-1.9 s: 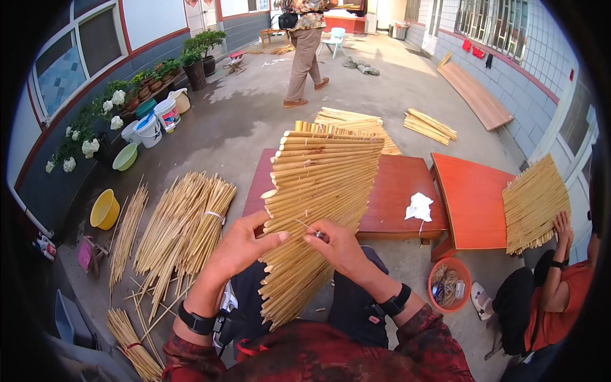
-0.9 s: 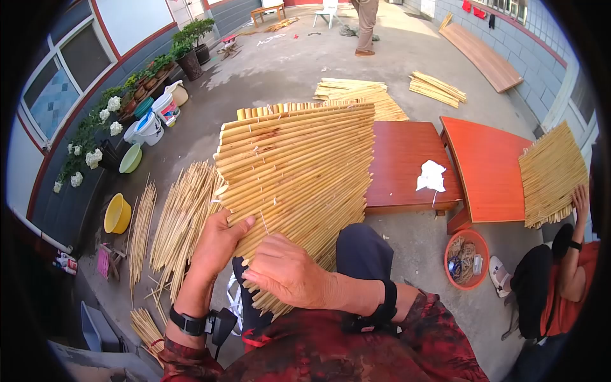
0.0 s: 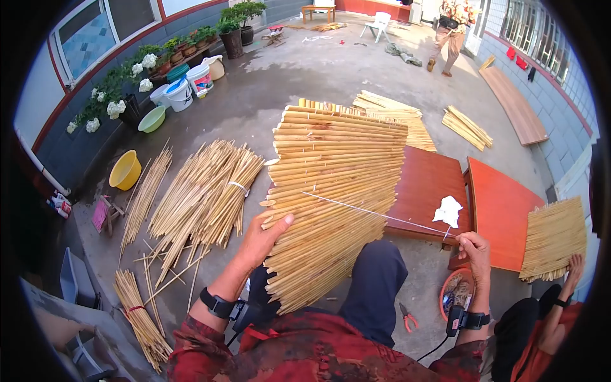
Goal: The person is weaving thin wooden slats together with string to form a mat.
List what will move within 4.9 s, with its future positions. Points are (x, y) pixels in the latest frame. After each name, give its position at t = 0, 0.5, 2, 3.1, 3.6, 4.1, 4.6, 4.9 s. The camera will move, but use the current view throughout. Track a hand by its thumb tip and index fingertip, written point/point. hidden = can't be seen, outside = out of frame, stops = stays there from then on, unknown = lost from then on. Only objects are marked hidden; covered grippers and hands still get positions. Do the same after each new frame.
woven wooden slat mat: (329, 196) (351, 192) (352, 201) (356, 199) (384, 261) (375, 273) (369, 268) (363, 267)
needle with white string: (382, 215) (423, 193) (339, 224) (342, 222) hidden hidden hidden hidden
left hand: (294, 218)/(293, 210) (314, 234)/(312, 220) (308, 236)/(305, 228) (312, 250)/(314, 234) (336, 307)/(354, 280) (329, 315)/(349, 292) (326, 313)/(339, 291) (323, 312)/(339, 291)
right hand: (465, 237)/(462, 238) (518, 193)/(516, 188) (345, 223)/(337, 214) (352, 235)/(347, 228) (385, 308)/(384, 308) (383, 331)/(380, 321) (382, 334)/(377, 321) (382, 332)/(376, 318)

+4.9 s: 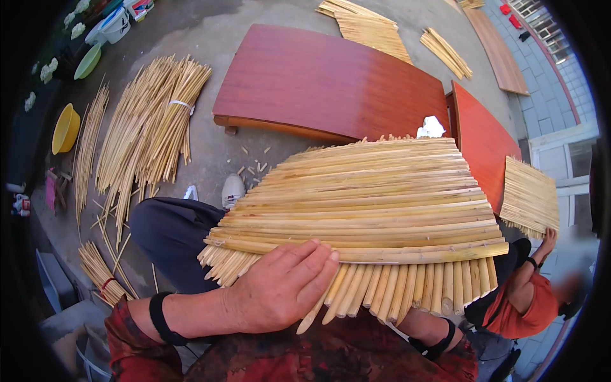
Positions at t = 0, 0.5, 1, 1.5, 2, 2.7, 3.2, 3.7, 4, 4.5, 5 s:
woven wooden slat mat: (365, 220) (357, 222) (359, 221) (358, 216) (368, 210) (363, 210) (360, 212) (360, 212) (363, 203) (372, 203) (367, 199)
left hand: (313, 288)/(333, 258) (311, 290)/(331, 260) (305, 278)/(326, 240) (302, 275)/(323, 234) (301, 267)/(328, 227) (312, 269)/(329, 233) (316, 269)/(328, 234) (316, 270)/(329, 232) (309, 260)/(331, 222) (317, 264)/(341, 221) (312, 260)/(334, 222)
right hand: (382, 294)/(375, 277) (383, 295)/(375, 276) (383, 290)/(376, 268) (371, 276)/(371, 255) (376, 264)/(371, 250) (389, 269)/(379, 257) (386, 271)/(378, 261) (381, 278)/(384, 254) (379, 261)/(371, 251) (391, 261)/(382, 246) (381, 257)/(385, 264)

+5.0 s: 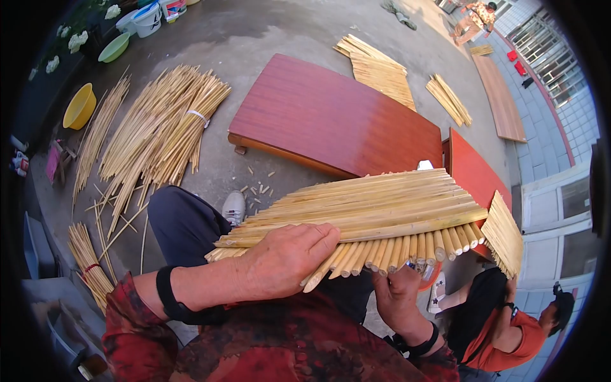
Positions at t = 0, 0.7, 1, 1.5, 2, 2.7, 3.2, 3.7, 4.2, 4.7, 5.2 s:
woven wooden slat mat: (365, 218) (361, 219) (360, 220) (361, 222) (363, 221) (358, 221) (359, 232) (365, 229) (360, 228) (367, 228) (394, 244)
left hand: (313, 265)/(336, 233) (313, 266)/(336, 231) (316, 266)/(338, 235) (316, 268)/(342, 236) (318, 268)/(340, 237) (322, 275)/(342, 245) (325, 284)/(342, 254) (322, 280)/(342, 250) (319, 273)/(339, 245) (317, 269)/(342, 240) (326, 286)/(365, 260)
right hand: (371, 270)/(374, 277) (374, 267)/(370, 262) (369, 272)/(365, 265) (368, 281)/(377, 258) (372, 273)/(372, 271) (374, 281)/(379, 275) (373, 287)/(378, 281) (368, 292)/(375, 275) (366, 280)/(367, 281) (378, 262)/(372, 261) (484, 245)/(460, 231)

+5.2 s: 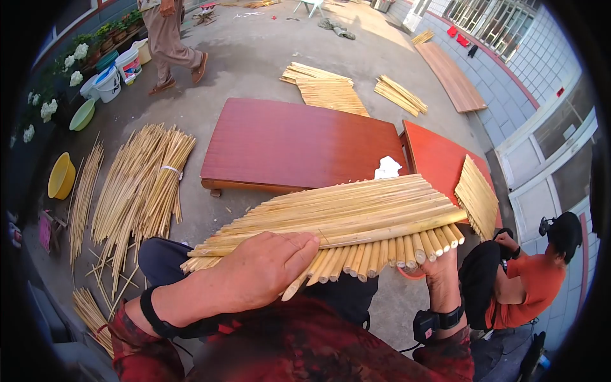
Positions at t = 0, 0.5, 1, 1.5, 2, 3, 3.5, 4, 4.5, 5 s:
woven wooden slat mat: (339, 224) (352, 244) (298, 181) (300, 180) (292, 181) (289, 180) (297, 179) (295, 179) (288, 177) (284, 173)
needle with white string: (322, 236) (335, 276) stops
red-handled pliers: hidden hidden hidden hidden hidden (355, 278) (378, 260) (413, 227) (308, 225) (285, 235)
left hand: (293, 274)/(317, 244) (300, 317)/(326, 285) (251, 207)/(269, 185) (245, 200)/(251, 207) (254, 206)/(255, 211) (243, 208)/(243, 212) (244, 210)/(244, 211) (248, 210)/(248, 210) (265, 221)/(267, 223) (281, 235)/(286, 236)
right hand: (445, 207)/(418, 203) (468, 219)/(441, 212) (378, 198)/(365, 189) (340, 209)/(333, 209) (365, 199)/(357, 203) (366, 288)/(370, 283) (370, 294)/(372, 293) (415, 226)/(413, 227) (312, 228)/(312, 233) (286, 233)/(289, 235)

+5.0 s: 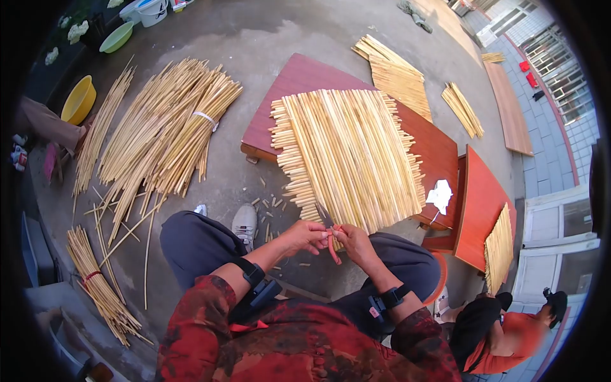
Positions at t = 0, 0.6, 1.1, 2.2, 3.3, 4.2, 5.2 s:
red-handled pliers: (329, 232) (328, 219) (329, 212) (333, 204) (386, 199) hidden hidden
left hand: (326, 233)/(330, 234) (325, 220)/(330, 223) (326, 221)/(334, 222) (323, 206)/(317, 203) (318, 204)/(311, 184) (281, 183)/(278, 188) (302, 196)/(303, 198)
right hand: (332, 231)/(332, 232) (329, 220)/(334, 222) (329, 228)/(337, 213) (337, 211)/(344, 207) (386, 215)/(393, 207) (374, 295)/(377, 296) (426, 259)/(427, 244)

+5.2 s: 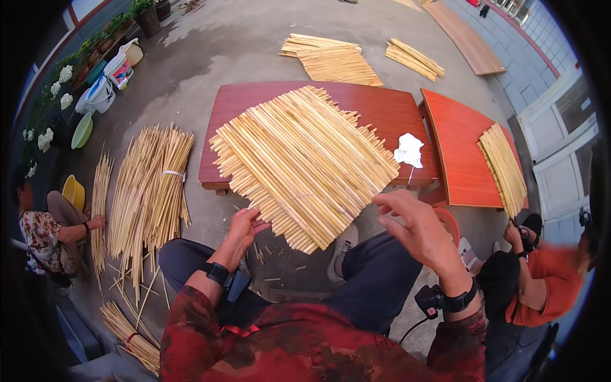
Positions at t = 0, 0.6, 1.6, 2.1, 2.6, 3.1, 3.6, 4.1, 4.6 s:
needle with white string: (310, 199) (298, 188) hidden hidden (266, 188) (261, 177) (316, 169) (344, 173) (331, 142)
left hand: (257, 207)/(260, 208) (266, 213)/(266, 213) (262, 210)/(255, 190) (279, 211)/(272, 200) (284, 211)/(277, 188) (284, 210)/(277, 187) (250, 210)/(245, 209) (265, 198)/(268, 201) (272, 196)/(275, 197)
right hand: (365, 221)/(360, 206) (294, 203)/(294, 202) (269, 193)/(268, 200) (258, 186)/(258, 197) (262, 190)/(264, 203) (261, 174)/(263, 188) (340, 148)/(344, 158) (388, 147)/(391, 144) (341, 105)/(337, 99)

